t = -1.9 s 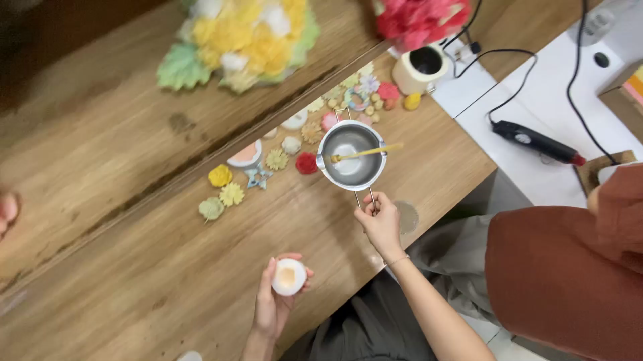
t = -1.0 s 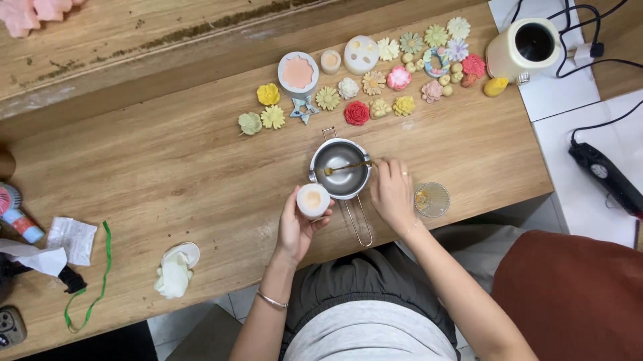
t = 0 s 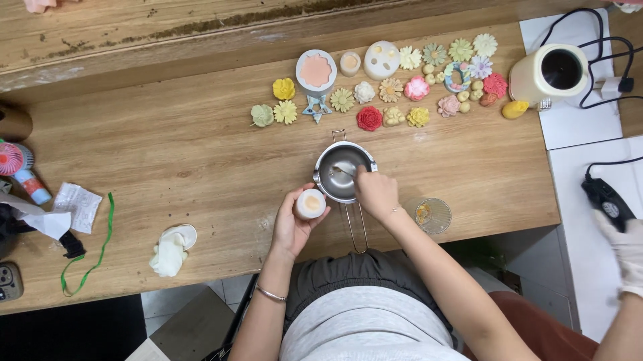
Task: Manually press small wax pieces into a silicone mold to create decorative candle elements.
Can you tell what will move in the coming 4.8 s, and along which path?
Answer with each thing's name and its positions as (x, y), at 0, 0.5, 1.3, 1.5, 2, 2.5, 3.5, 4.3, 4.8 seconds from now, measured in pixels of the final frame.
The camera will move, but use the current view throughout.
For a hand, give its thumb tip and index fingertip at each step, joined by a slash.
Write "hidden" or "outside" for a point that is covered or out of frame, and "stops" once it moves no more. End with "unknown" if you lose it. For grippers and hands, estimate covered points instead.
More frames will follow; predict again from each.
small gold spoon: (349, 174) (359, 181) (350, 185) (350, 185) (353, 190) (353, 185) (365, 188) (364, 179) (367, 173)
small white silicone mold with one cavity: (310, 204) (321, 188) (336, 184) (336, 185) (334, 176) (339, 180) (345, 189) (335, 169) (333, 175)
left hand: (298, 190)/(311, 185) (306, 171)/(322, 175) (320, 163)/(335, 163) (323, 164)/(336, 165) (317, 159)/(332, 159) (323, 160)/(340, 163) (353, 166)/(360, 181) (347, 152)/(346, 160) (334, 154)/(342, 163)
right hand: (361, 182)/(362, 175) (376, 200)/(373, 204) (365, 207)/(366, 212) (366, 208)/(367, 215) (367, 211)/(368, 216) (369, 208)/(371, 213) (389, 199)/(391, 197) (390, 183)/(385, 178) (388, 184)/(390, 183)

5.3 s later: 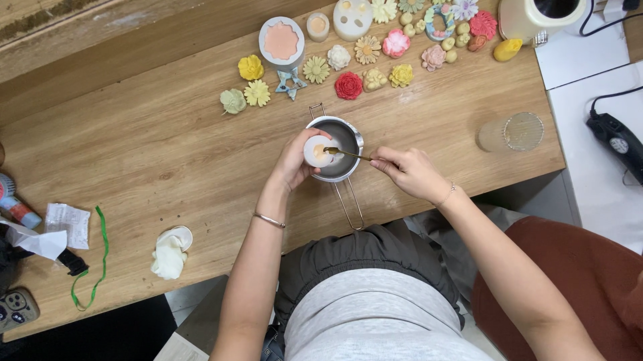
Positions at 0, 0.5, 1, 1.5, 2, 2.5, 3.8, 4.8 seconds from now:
small gold spoon: (352, 154) (348, 156) (341, 159) (335, 162) (353, 158) (340, 157) (346, 153) (333, 164)
small white silicone mold with one cavity: (320, 151) (317, 142) (315, 140) (314, 139) (313, 141) (304, 150) (311, 144) (311, 138)
left hand: (314, 130)/(328, 138) (306, 123)/(323, 126) (299, 126)/(315, 125) (294, 129)/(307, 126) (292, 132)/(302, 128) (286, 134)/(299, 131) (289, 128)/(306, 128) (289, 129)/(297, 127)
right hand: (373, 164)/(374, 160) (366, 170)/(369, 171) (354, 177)/(352, 182) (346, 179)/(343, 184) (367, 170)/(366, 174) (362, 179)/(356, 163) (366, 174)/(363, 168) (350, 188)/(342, 194)

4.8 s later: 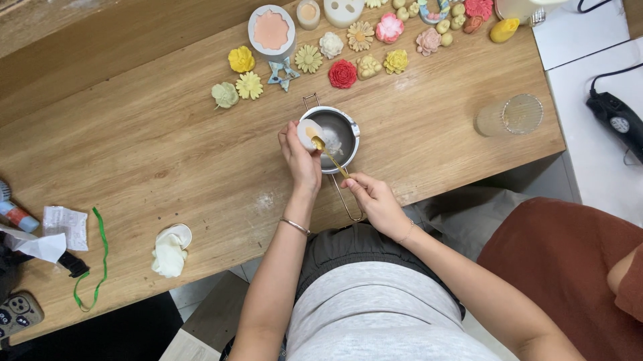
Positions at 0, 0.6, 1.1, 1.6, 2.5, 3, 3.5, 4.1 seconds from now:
small gold spoon: (333, 159) (354, 149) (362, 148) (342, 160) (360, 171) (367, 173) (379, 173) (378, 169)
small white silicone mold with one cavity: (310, 134) (312, 138) (307, 129) (316, 133) (307, 135) (305, 140) (290, 170) (293, 152)
left hand: (287, 126)/(296, 124) (293, 127)/(297, 126) (287, 125)/(295, 113) (296, 127)/(304, 114) (287, 136)/(287, 122) (282, 135)/(297, 126) (308, 179)/(285, 157) (302, 167)/(281, 133)
right hand: (349, 182)/(343, 189) (370, 167)/(361, 174) (374, 173)/(378, 174) (358, 186)/(361, 185) (373, 185)/(379, 186) (382, 190)/(383, 180) (392, 192)/(397, 192) (391, 184)/(395, 185)

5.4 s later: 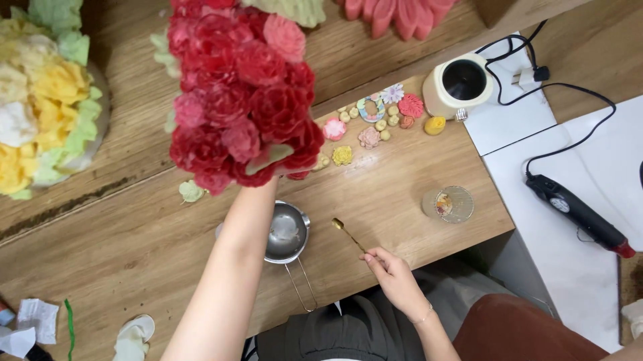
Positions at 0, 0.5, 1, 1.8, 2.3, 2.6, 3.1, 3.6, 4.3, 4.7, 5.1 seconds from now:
small gold spoon: (353, 239) (372, 224) (329, 195) (285, 240) (289, 243) (288, 242) (288, 245) (288, 238) (283, 246) (288, 236) (283, 236)
round white silicone mold with four cavities: hidden hidden (265, 231) (239, 269) (240, 261) (237, 254) (242, 246) (246, 243) (248, 241) (247, 246) (249, 247)
left hand: (316, 148)/(309, 125) (312, 149)/(299, 122) (273, 253)/(254, 208) (257, 298)/(230, 240) (260, 284)/(225, 234) (259, 272)/(219, 230) (267, 259)/(221, 228) (273, 255)/(224, 228) (275, 252)/(225, 227) (268, 267)/(233, 225) (270, 268)/(234, 225)
right hand: (366, 258)/(363, 259) (384, 252)/(374, 252) (349, 214)/(339, 207) (310, 237)/(312, 235) (309, 250)/(311, 247) (307, 252)/(310, 251) (308, 255)/(310, 255) (305, 250)/(308, 253) (302, 256)/(304, 257) (309, 242)/(313, 242) (303, 241)/(305, 240)

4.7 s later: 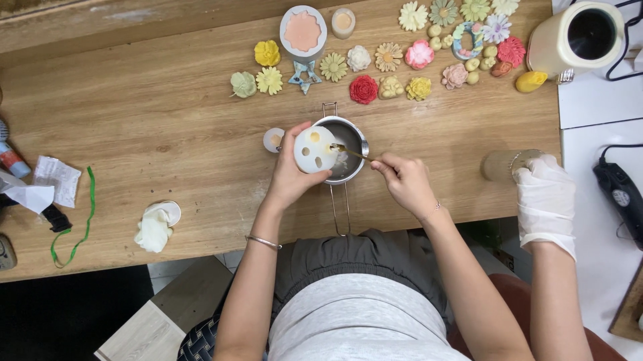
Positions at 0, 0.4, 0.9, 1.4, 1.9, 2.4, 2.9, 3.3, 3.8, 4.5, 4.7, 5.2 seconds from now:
small gold spoon: (355, 153) (349, 152) (359, 168) (360, 152) (353, 151) (353, 158) (363, 160) (360, 159) (344, 162) (350, 162) (340, 165) (347, 165)
left hand: (331, 174)/(309, 124) (334, 174)/(312, 123) (334, 175)/(309, 126) (334, 176)/(310, 127) (334, 175)/(318, 122) (332, 180)/(321, 126) (327, 178)/(313, 124) (326, 174)/(299, 120) (324, 166)/(290, 122) (326, 166)/(287, 131) (329, 167)/(293, 133) (331, 168)/(292, 137)
right hand: (374, 163)/(376, 165) (369, 161)/(369, 161) (378, 172)/(378, 172) (377, 166)/(378, 163) (370, 164)/(371, 162) (371, 168)/(375, 169) (385, 167)/(384, 168) (378, 173)/(380, 170) (362, 177)/(362, 172) (361, 181)/(362, 172) (352, 189)/(350, 173) (356, 187)/(355, 173)

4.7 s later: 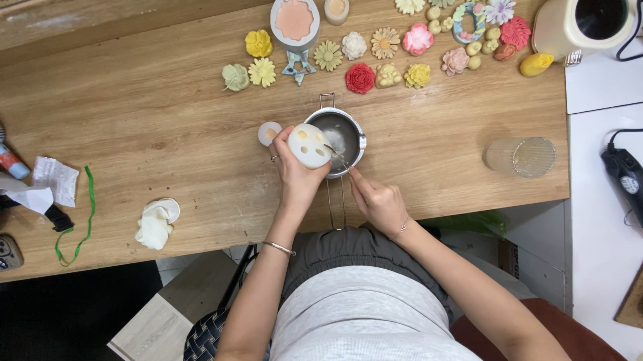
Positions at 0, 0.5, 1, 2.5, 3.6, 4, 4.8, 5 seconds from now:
small gold spoon: (340, 158) (348, 158) (367, 162) (352, 155) (359, 142) (350, 150) (348, 157) (348, 150)
round white silicone mold with four cavities: (309, 145) (310, 147) (308, 148) (325, 169) (312, 168) (314, 173) (314, 168) (317, 166)
left hand: (329, 161)/(289, 128) (331, 162)/(289, 132) (328, 173)/(297, 127) (327, 202)/(329, 144) (317, 198)/(315, 144) (312, 205)/(322, 150) (315, 198)/(317, 145) (318, 197)/(320, 141)
right hand: (353, 183)/(350, 166) (357, 180)/(356, 166) (379, 177)/(380, 178) (372, 168)/(370, 163) (380, 158)/(377, 150) (374, 156)/(366, 149) (370, 165)/(364, 158) (370, 158)/(365, 151)

